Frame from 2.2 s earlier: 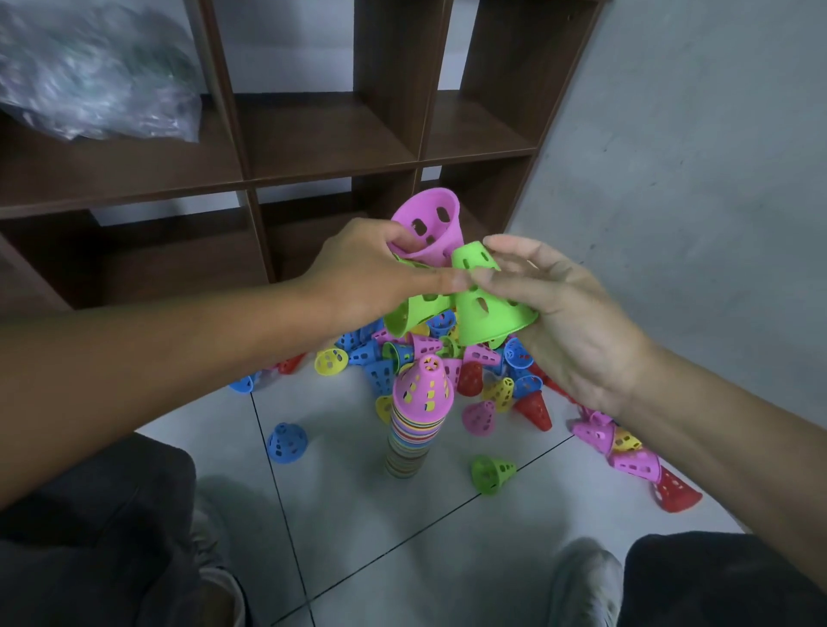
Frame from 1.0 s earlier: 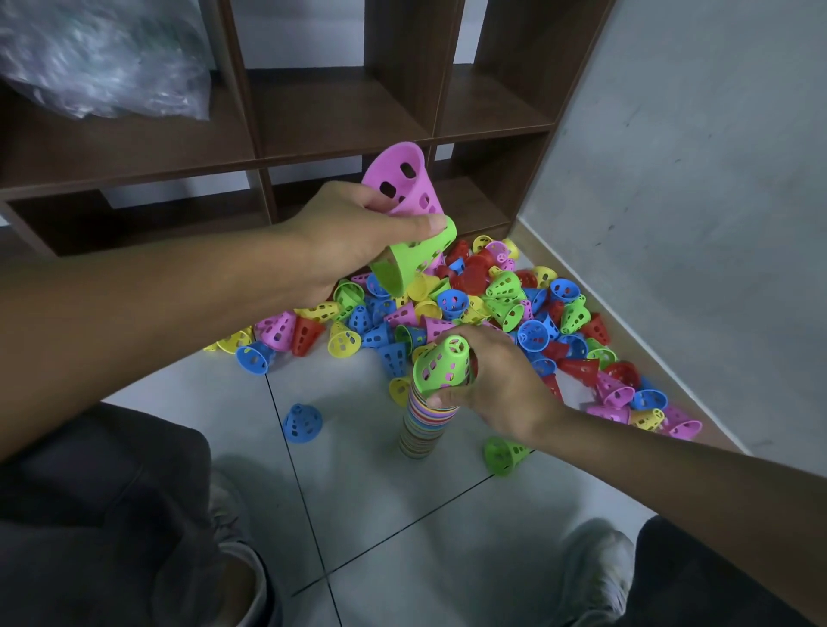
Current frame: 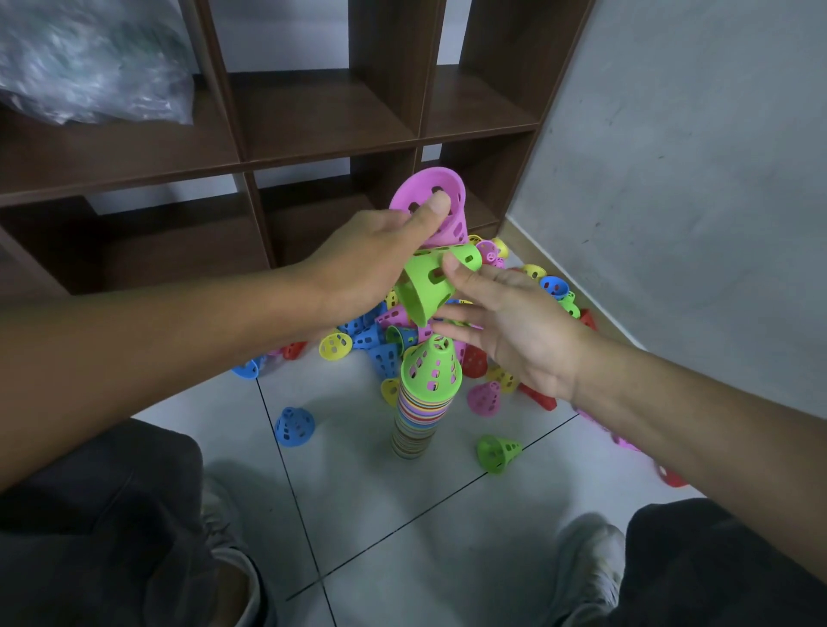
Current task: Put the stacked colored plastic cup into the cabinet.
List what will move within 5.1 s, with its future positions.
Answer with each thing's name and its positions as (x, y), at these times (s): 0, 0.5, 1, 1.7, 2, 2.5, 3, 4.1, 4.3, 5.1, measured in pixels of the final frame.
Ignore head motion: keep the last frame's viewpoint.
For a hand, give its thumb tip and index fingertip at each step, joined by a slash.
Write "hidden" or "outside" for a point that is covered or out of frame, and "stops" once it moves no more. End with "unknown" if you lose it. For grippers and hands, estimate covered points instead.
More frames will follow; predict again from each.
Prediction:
green perforated cup: (433, 279) (435, 292) (428, 364) (430, 368) (430, 368) (430, 368) (430, 368) hidden hidden hidden
pink perforated cup: (432, 207) (400, 233) (398, 236) (429, 258) (442, 265) (458, 266) (462, 327) (430, 373) stops
nested pink and green cups: hidden hidden hidden hidden hidden (399, 270) (392, 273) (469, 258) (477, 265) (483, 340)
left hand: (452, 194)/(432, 257) (438, 169)/(413, 239) (441, 177)/(409, 236) (468, 264)/(454, 277) (453, 239)/(444, 276) (405, 210)/(391, 268) (405, 221)/(380, 257) (444, 261)/(449, 268) (450, 277)/(452, 277) (434, 292)/(425, 286)
right hand: (441, 263)/(429, 282) (427, 295)/(445, 280) (415, 377)/(439, 341) (431, 305)/(448, 235) (437, 299)/(458, 240) (454, 294)/(468, 242) (465, 344)/(459, 283) (467, 275)/(469, 256) (478, 270)/(473, 266) (487, 335)/(507, 339)

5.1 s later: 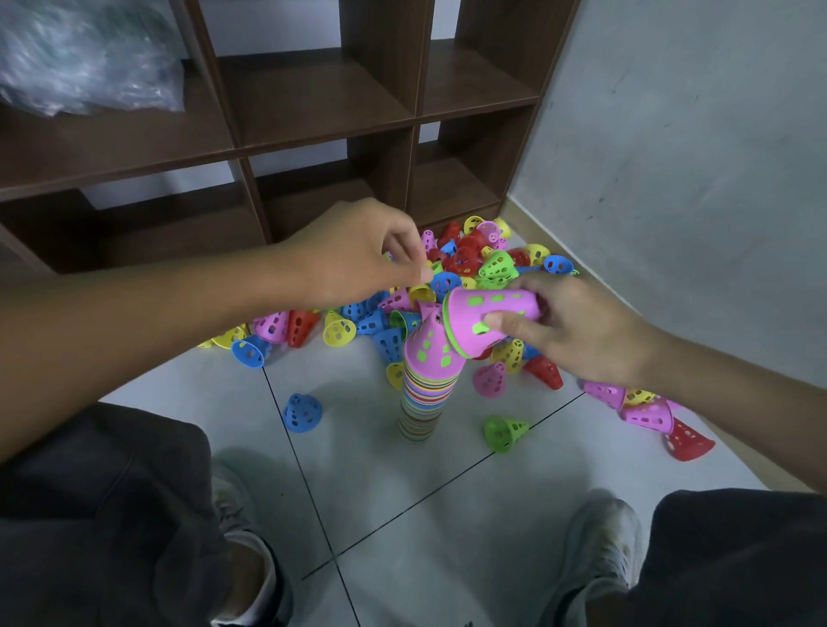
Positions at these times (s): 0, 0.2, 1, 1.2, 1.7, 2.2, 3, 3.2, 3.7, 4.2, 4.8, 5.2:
nested pink and green cups: (486, 318) (460, 323) (438, 347) stops
green perforated cup: (504, 433) (504, 433) (504, 433) (504, 433) (504, 433) (513, 431) (507, 392) (506, 393) (507, 393) (508, 391) (521, 392) (565, 361)
pink perforated cup: (490, 379) (490, 379) (490, 379) (490, 379) (490, 379) (490, 379) (489, 372) (491, 374) (491, 375) (492, 374) (504, 373) (547, 338)
yellow perforated cup: (638, 397) (638, 397) (638, 397) (638, 397) (638, 397) (638, 397) (636, 386) (626, 387) (618, 378) (626, 376) (627, 392) (667, 355)
pink perforated cup: (649, 416) (649, 416) (649, 416) (649, 416) (649, 416) (649, 416) (633, 418) (630, 418) (613, 408) (625, 412) (621, 425) (658, 394)
red perforated cup: (687, 442) (687, 442) (687, 442) (687, 442) (687, 442) (688, 436) hidden hidden hidden hidden hidden (679, 419)
left hand: (434, 270)/(425, 265) (424, 292)/(417, 282) (509, 298)/(501, 285) (553, 325)/(541, 312) (559, 398)/(551, 383) (526, 451)/(511, 401) (512, 409)/(504, 357) (512, 411)/(505, 370) (514, 411)/(507, 371) (513, 409)/(508, 372) (528, 412)/(521, 370) (569, 383)/(567, 337)
right hand: (490, 311)/(510, 316) (460, 322)/(486, 311) (536, 322)/(541, 310) (593, 336)/(596, 321) (643, 403)/(653, 386) (671, 434)/(705, 395) (627, 396)/(648, 374) (629, 387)/(642, 383) (617, 377)/(635, 386) (625, 373)/(641, 383) (624, 384)/(636, 399) (669, 345)/(669, 364)

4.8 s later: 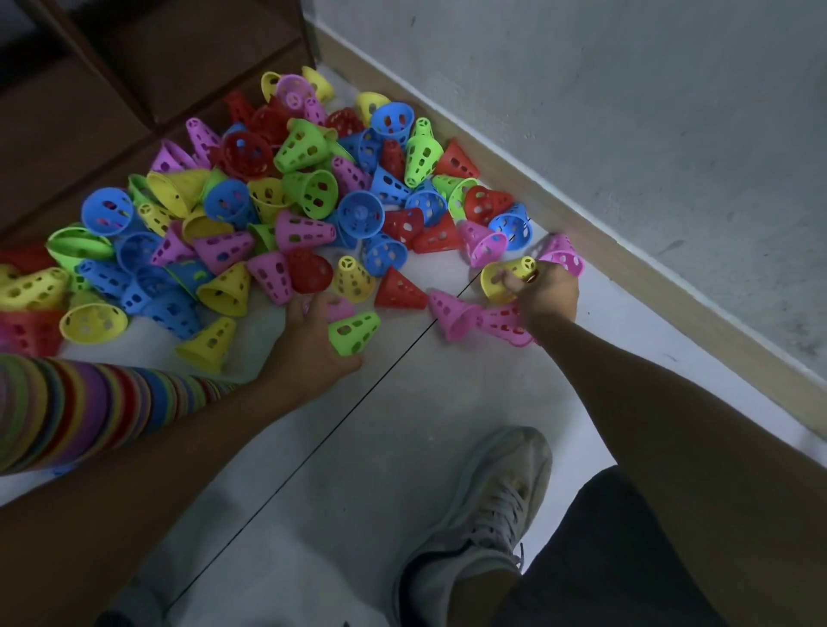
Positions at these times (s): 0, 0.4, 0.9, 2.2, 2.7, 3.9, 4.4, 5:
green perforated cup: (353, 332) (359, 289) hidden hidden hidden hidden hidden hidden
pink perforated cup: (332, 309) (343, 252) outside outside outside hidden hidden hidden
yellow perforated cup: (507, 278) (531, 222) (394, 22) hidden hidden hidden hidden hidden
pink perforated cup: (504, 324) (525, 283) (450, 194) outside outside outside hidden outside
red perforated cup: hidden (560, 309) (511, 228) hidden hidden hidden hidden hidden
left hand: (363, 359)/(342, 302) (375, 320)/(356, 247) (110, 212)/outside outside unknown
right hand: (499, 270)/(519, 284) (527, 206)/(536, 234) (414, 15)/(428, 73) outside outside outside outside outside

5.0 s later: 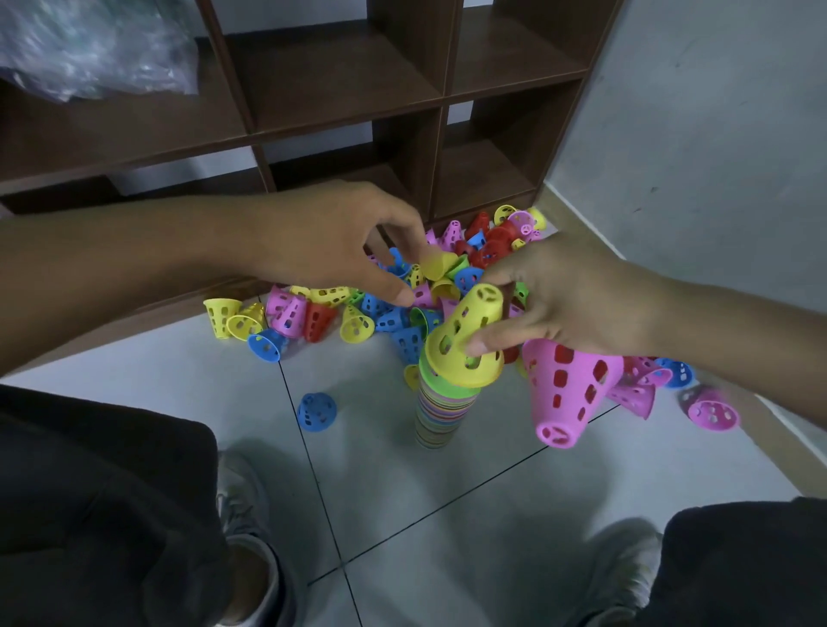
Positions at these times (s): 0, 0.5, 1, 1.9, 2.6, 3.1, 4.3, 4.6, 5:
yellow perforated cup: (467, 339) (451, 358) (472, 367) (472, 367) hidden hidden hidden hidden hidden
pink perforated cup: (569, 388) (564, 392) (545, 315) (468, 328) (467, 358) (467, 358) hidden hidden hidden
red perforated cup: hidden hidden (583, 342) (575, 309) (557, 302) (527, 279) (468, 367) stops
left hand: (422, 298)/(437, 265) (431, 307)/(449, 274) (523, 338)/(506, 260) (499, 316)/(481, 294) (513, 324)/(503, 268) (531, 244)/(507, 234) (544, 342)/(548, 307) (623, 365)/(609, 338) (617, 391)/(615, 351)
right hand: (464, 349)/(486, 334) (471, 364)/(465, 318) (507, 216)/(509, 250) (564, 213)/(549, 226) (559, 193)/(536, 214) (554, 165)/(517, 201) (609, 275)/(599, 283) (653, 341)/(653, 340) (653, 405)/(658, 350)

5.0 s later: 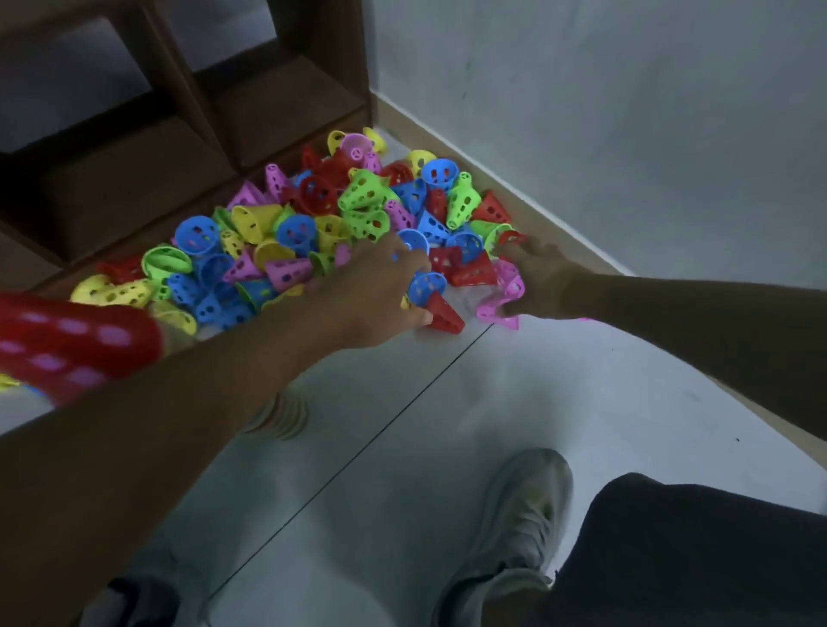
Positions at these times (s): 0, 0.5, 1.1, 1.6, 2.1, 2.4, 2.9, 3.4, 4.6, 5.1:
red perforated cup: (443, 314) (443, 314) (444, 314) (440, 315) (435, 316) (434, 321) (428, 312) (411, 204) outside outside
red perforated cup: (474, 271) (474, 271) (472, 279) (474, 292) (477, 285) (476, 282) (486, 261) (477, 152) outside outside
pink perforated cup: (508, 281) (508, 281) (504, 273) (502, 268) hidden hidden hidden hidden outside (24, 362)
pink perforated cup: (498, 313) (498, 313) (502, 316) (497, 327) (512, 359) stops
blue perforated cup: (425, 287) (425, 287) (433, 279) (432, 279) (427, 279) (428, 283) (429, 271) (409, 142) outside outside
blue perforated cup: (412, 243) (412, 243) (406, 252) (397, 268) (389, 276) (388, 282) (382, 270) (354, 142) outside outside
left hand: (430, 319)/(426, 271) (445, 324)/(438, 271) (444, 327)/(437, 291) (441, 327)/(422, 296) (441, 330)/(416, 300) (438, 335)/(417, 302) (423, 331)/(415, 294) (406, 244)/(386, 178) outside outside
right hand: (494, 319)/(494, 253) (493, 327)/(477, 248) (481, 320)/(471, 256) (485, 311)/(476, 273) (492, 304)/(484, 265) (489, 296)/(480, 260) (488, 280)/(486, 246) (478, 182)/(483, 144) outside outside

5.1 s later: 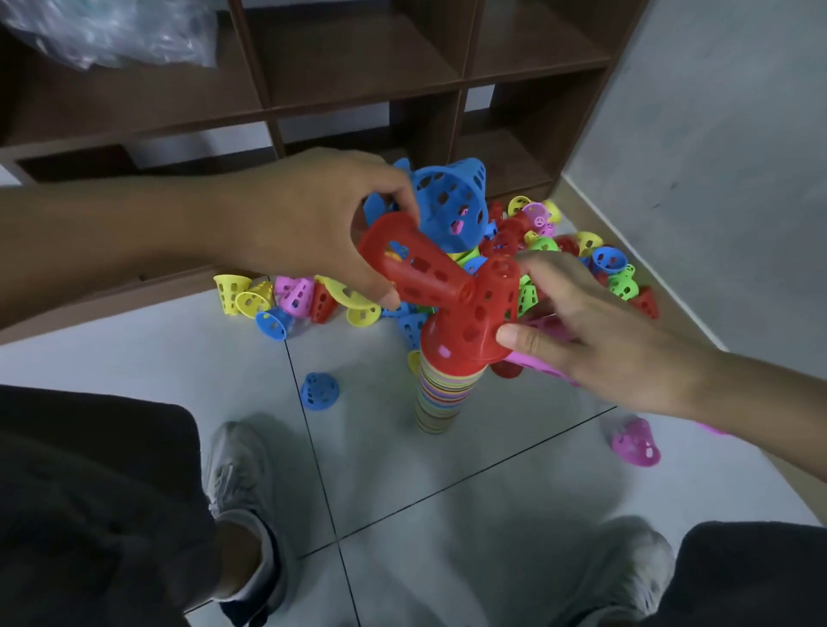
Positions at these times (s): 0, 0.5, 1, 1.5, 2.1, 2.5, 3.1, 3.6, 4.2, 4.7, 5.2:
red perforated cup: (413, 262) (395, 251) (424, 234) (447, 195) (431, 188) (408, 205) (401, 235) (446, 235) (423, 209) (380, 209) (415, 198)
red perforated cup: (476, 317) (462, 333) (462, 333) (462, 333) (462, 333) (462, 333) hidden hidden hidden hidden hidden
pink perforated cup: (543, 349) (533, 338) (564, 268) (528, 201) (529, 189) (498, 236) (463, 334) (463, 334) (463, 334) (463, 334) hidden
blue perforated cup: (448, 204) (439, 199) (461, 183) (475, 129) (442, 129) (425, 152) (440, 182) (510, 171) (538, 184) (477, 274) (462, 330)
blue perforated cup: (385, 197) (376, 181) (401, 166) (399, 147) (376, 155) (361, 161) (384, 154) (459, 116) (440, 138) (384, 148) (416, 133)
yellow perforated cup: (346, 292) (328, 272) (352, 256) (382, 230) (360, 233) (332, 243) (328, 257) hidden hidden (306, 228) (341, 228)
left hand: (415, 302)/(428, 225) (393, 289)/(410, 215) (420, 268)/(433, 200) (448, 227)/(451, 162) (436, 219)/(429, 167) (406, 236)/(404, 178) (400, 271)/(416, 188) (436, 273)/(469, 178) (418, 254)/(437, 161) (376, 252)/(388, 169) (410, 239)/(418, 154)
right hand: (501, 332)/(489, 267) (504, 371)/(489, 296) (535, 275)/(529, 178) (509, 205)/(523, 118) (523, 187)/(520, 124) (475, 256)/(482, 200) (454, 281)/(468, 266) (522, 155)/(490, 181) (542, 170)/(530, 203) (487, 277)/(500, 259) (484, 271)/(480, 234)

